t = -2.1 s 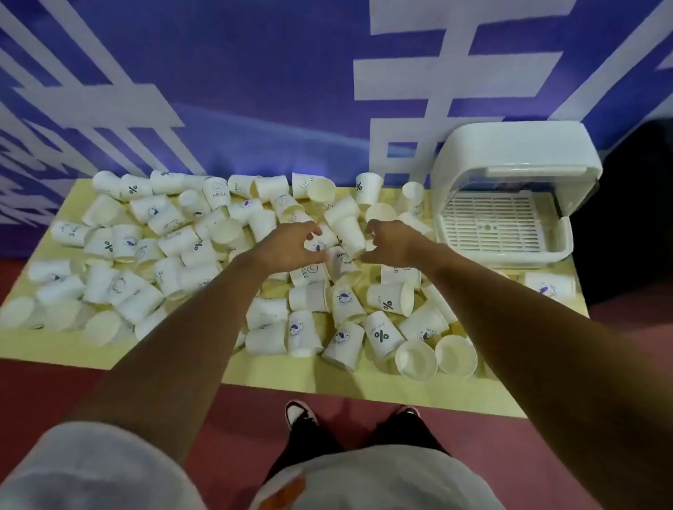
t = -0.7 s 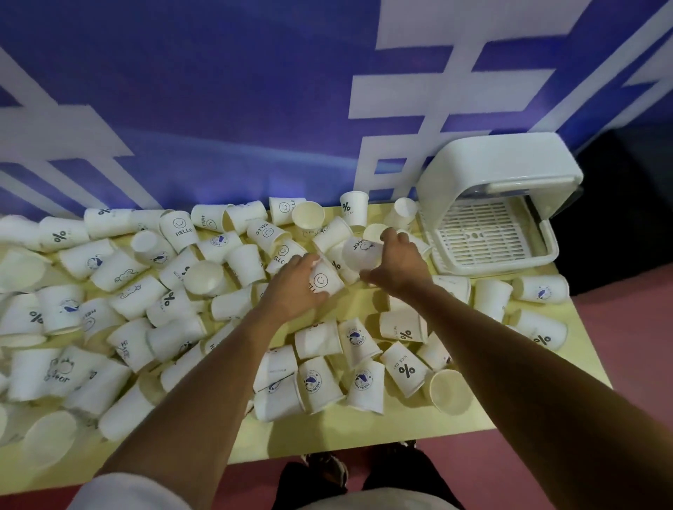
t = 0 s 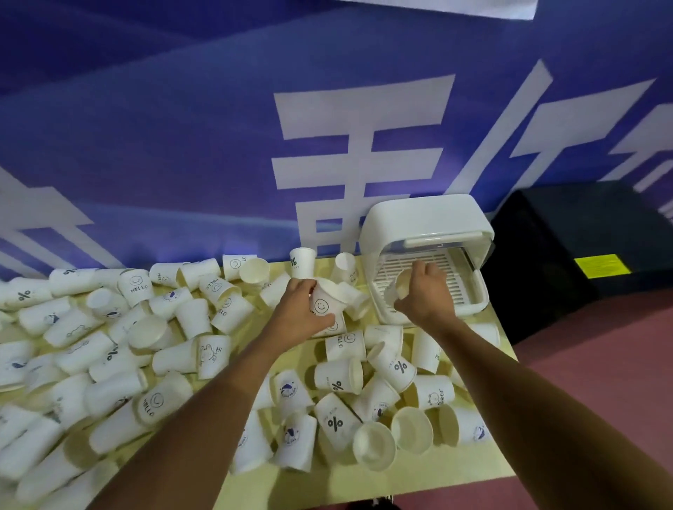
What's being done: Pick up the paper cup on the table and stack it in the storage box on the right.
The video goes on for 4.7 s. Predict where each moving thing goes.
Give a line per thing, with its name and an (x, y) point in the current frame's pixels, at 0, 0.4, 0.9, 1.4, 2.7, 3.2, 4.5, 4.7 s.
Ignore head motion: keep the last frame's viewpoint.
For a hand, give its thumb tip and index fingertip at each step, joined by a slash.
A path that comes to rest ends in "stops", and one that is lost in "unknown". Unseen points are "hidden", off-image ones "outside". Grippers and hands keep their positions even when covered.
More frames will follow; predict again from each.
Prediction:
white paper cup with HELLO smiley: (327, 304) (349, 299) (339, 299) (348, 301) (402, 294) (402, 294) hidden hidden
white paper cup: (316, 288) (316, 288) (316, 288) (316, 288) (316, 288) (316, 288) (400, 271) (416, 275)
white paper cup with blue logo: (267, 331) (267, 331) (267, 331) (267, 331) (267, 331) (273, 328) (327, 289) (348, 290)
left hand: (334, 315)/(319, 283) (357, 314)/(341, 286) (348, 312)/(331, 283) (359, 321)/(343, 287) (299, 347)/(282, 327) (279, 346)/(266, 312) (337, 304)/(318, 275) (359, 306)/(342, 274)
right hand: (396, 306)/(414, 273) (397, 307)/(401, 276) (387, 293)/(396, 272) (342, 303)/(353, 281) (352, 316)/(357, 287) (332, 330)/(335, 309) (383, 277)/(411, 254) (401, 282)/(428, 259)

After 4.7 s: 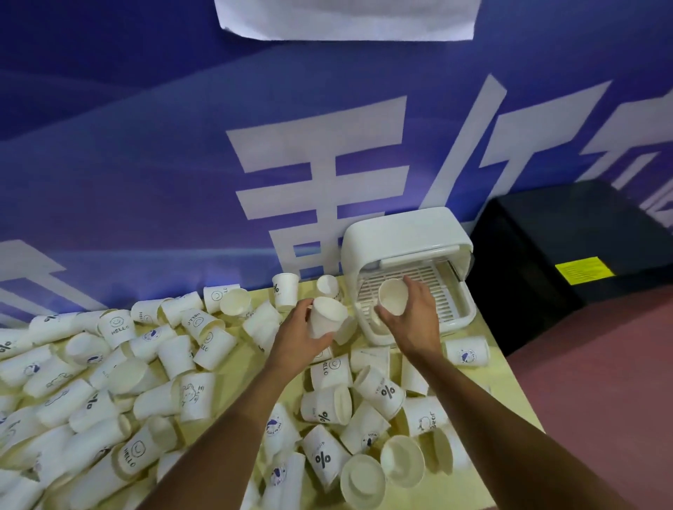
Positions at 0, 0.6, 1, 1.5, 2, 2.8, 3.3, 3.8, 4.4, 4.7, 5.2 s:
white paper cup: (392, 298) (389, 312) hidden hidden hidden hidden hidden hidden hidden hidden hidden
white paper cup with blue logo: (326, 318) (334, 328) (370, 315) (388, 296) (388, 310) (388, 310) (388, 310) (388, 310) (388, 310) (388, 310) hidden
white paper cup: (130, 378) (130, 378) (130, 378) (130, 378) (130, 378) (130, 378) (126, 377) (129, 373) (200, 317) (322, 307) (396, 292)
white paper cup with percent sign: (98, 410) (98, 410) (98, 410) (98, 410) (98, 410) (98, 410) (94, 403) (111, 395) (158, 347) (274, 321) (313, 322)
left hand: (336, 334)/(318, 301) (346, 344)/(325, 310) (348, 354)/(327, 319) (310, 366)/(295, 342) (298, 367)/(281, 348) (112, 420)/(97, 407) (91, 414)/(86, 390) (119, 408)/(108, 379) (173, 359)/(149, 336) (285, 339)/(266, 308) (320, 338)/(303, 308)
right hand: (378, 306)/(404, 279) (337, 322)/(347, 309) (359, 325)/(376, 298) (380, 311)/(401, 280) (342, 327)/(353, 291) (155, 389)/(161, 347) (115, 399)/(134, 357) (114, 392)/(137, 352) (189, 333)/(208, 301) (309, 322)/(333, 288) (386, 307)/(407, 278)

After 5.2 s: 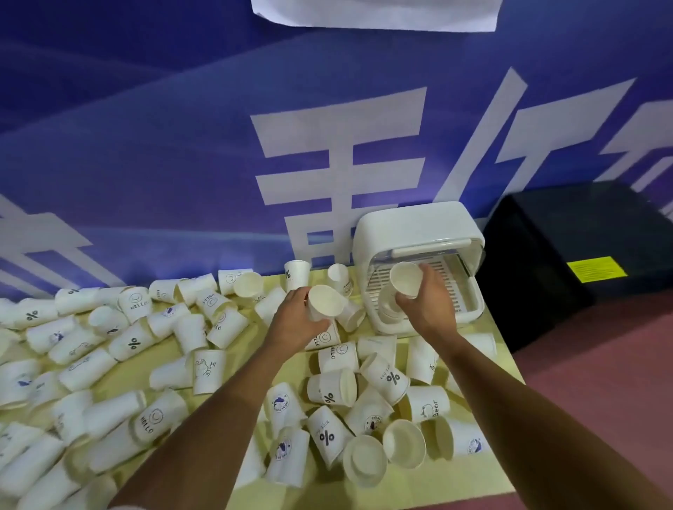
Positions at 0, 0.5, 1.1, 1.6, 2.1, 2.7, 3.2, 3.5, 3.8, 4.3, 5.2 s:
white paper cup: (406, 281) (397, 296) hidden hidden hidden hidden hidden hidden hidden hidden hidden
white paper cup with percent sign: (324, 305) (312, 307) (363, 294) (401, 281) (395, 293) (390, 299) stops
white paper cup with percent sign: (130, 342) (130, 342) (130, 342) (130, 342) (130, 342) (130, 342) (130, 342) (130, 342) (123, 345) (117, 336) (322, 285)
white paper cup with cartoon animal: (87, 369) (87, 369) (87, 369) (87, 369) (87, 369) (87, 369) (87, 369) (87, 369) (95, 362) (80, 351) (265, 309)
left hand: (330, 321)/(314, 292) (320, 320)/(305, 294) (351, 335)/(332, 297) (333, 335)/(314, 307) (324, 346)/(304, 319) (190, 357)/(170, 335) (72, 390)/(53, 378) (82, 377)/(68, 359) (97, 372)/(88, 349) (86, 355)/(66, 343) (273, 315)/(257, 288)
right hand: (396, 295)/(417, 268) (341, 296)/(359, 277) (352, 301)/(369, 280) (387, 289)/(412, 265) (386, 301)/(407, 280) (232, 322)/(246, 295) (98, 361)/(111, 327) (118, 357)/(115, 334) (127, 342)/(113, 324) (115, 346)/(118, 321) (307, 303)/(326, 267)

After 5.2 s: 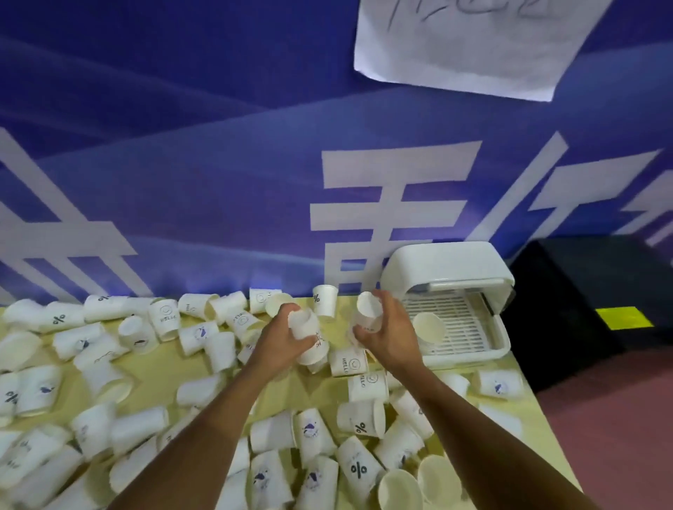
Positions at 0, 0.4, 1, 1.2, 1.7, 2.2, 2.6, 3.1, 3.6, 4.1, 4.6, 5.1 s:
white paper cup with percent sign: (368, 312) (432, 328) (448, 318) (443, 316) (437, 327) (443, 329) hidden hidden hidden hidden hidden hidden
white paper cup with cartoon animal: (306, 331) (355, 345) (367, 347) (360, 352) (354, 351) (384, 337) (438, 316) (431, 328) stops
white paper cup with HELLO smiley: (258, 347) (258, 347) (258, 347) (258, 347) (258, 347) (258, 347) (258, 347) (258, 347) (258, 347) (258, 347) (257, 343) (281, 328)
white paper cup: (200, 391) (200, 391) (200, 391) (200, 391) (200, 391) (200, 391) (200, 391) (200, 391) (200, 391) (200, 391) (212, 387) (234, 355)
left hand: (317, 339)/(302, 310) (367, 347)/(348, 321) (374, 351)/(348, 340) (367, 354)/(341, 347) (368, 358)/(347, 346) (392, 356)/(380, 335) (349, 378)/(339, 367) (328, 368)/(316, 356) (211, 389)/(201, 384) (205, 394)/(198, 369) (212, 400)/(210, 369) (245, 367)/(225, 348)
right hand: (354, 329)/(372, 295) (424, 334)/(453, 324) (438, 331)/(459, 316) (431, 331)/(449, 316) (427, 338)/(457, 317) (389, 334)/(402, 323) (426, 328)/(454, 303) (390, 330)/(411, 302) (265, 355)/(280, 326) (242, 354)/(275, 350) (243, 349)/(274, 343) (270, 343)/(299, 321)

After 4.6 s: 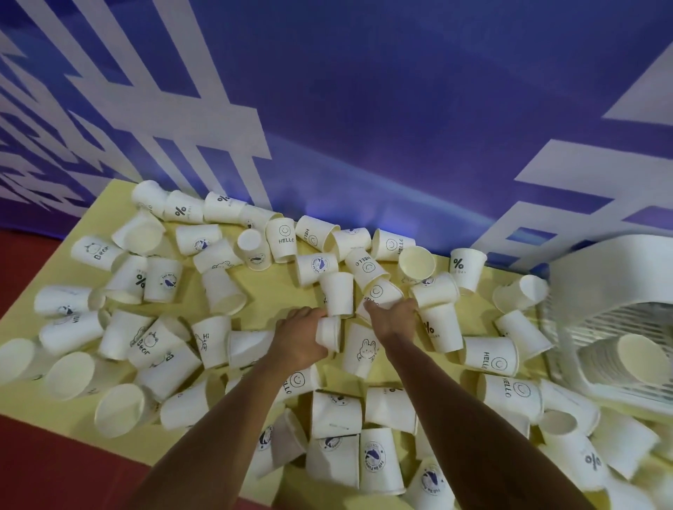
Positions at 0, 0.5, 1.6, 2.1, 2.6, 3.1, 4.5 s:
white paper cup with HELLO smiley: (381, 299) (429, 301) outside outside outside hidden hidden
white paper cup: (326, 333) (366, 315) (545, 351) (542, 354) (616, 372) outside (647, 361)
left hand: (326, 349)/(325, 312) (380, 336)/(353, 301) (562, 382)/(531, 338) (563, 386)/(534, 339) (636, 410)/(606, 354) (565, 394)/(541, 348) (453, 370)/(428, 340)
right hand: (365, 302)/(398, 304) (416, 317)/(450, 295) (646, 376)/outside (653, 380)/outside (635, 388)/(635, 357) outside (582, 361)/(600, 342)

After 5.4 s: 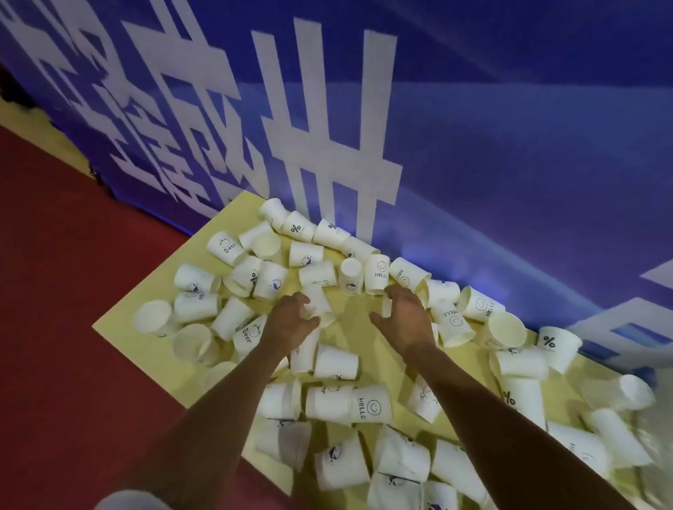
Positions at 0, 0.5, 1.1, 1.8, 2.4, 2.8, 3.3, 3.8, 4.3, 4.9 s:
white paper cup with blue logo: (351, 274) (361, 272) (375, 269) (627, 396) outside outside outside hidden hidden hidden
white paper cup with HELLO smiley: (318, 304) (318, 304) (341, 297) (545, 360) outside (662, 469) outside outside outside outside
left hand: (318, 321)/(309, 303) (308, 317)/(327, 291) (341, 312)/(336, 279) (569, 385)/(540, 347) outside outside/(653, 445) outside (648, 509)/(616, 452) (643, 501)/(610, 447) (613, 481)/(590, 437)
right hand: (371, 315)/(386, 291) (341, 281)/(340, 253) (374, 272)/(390, 261) (620, 418)/(640, 386) outside outside outside outside outside outside

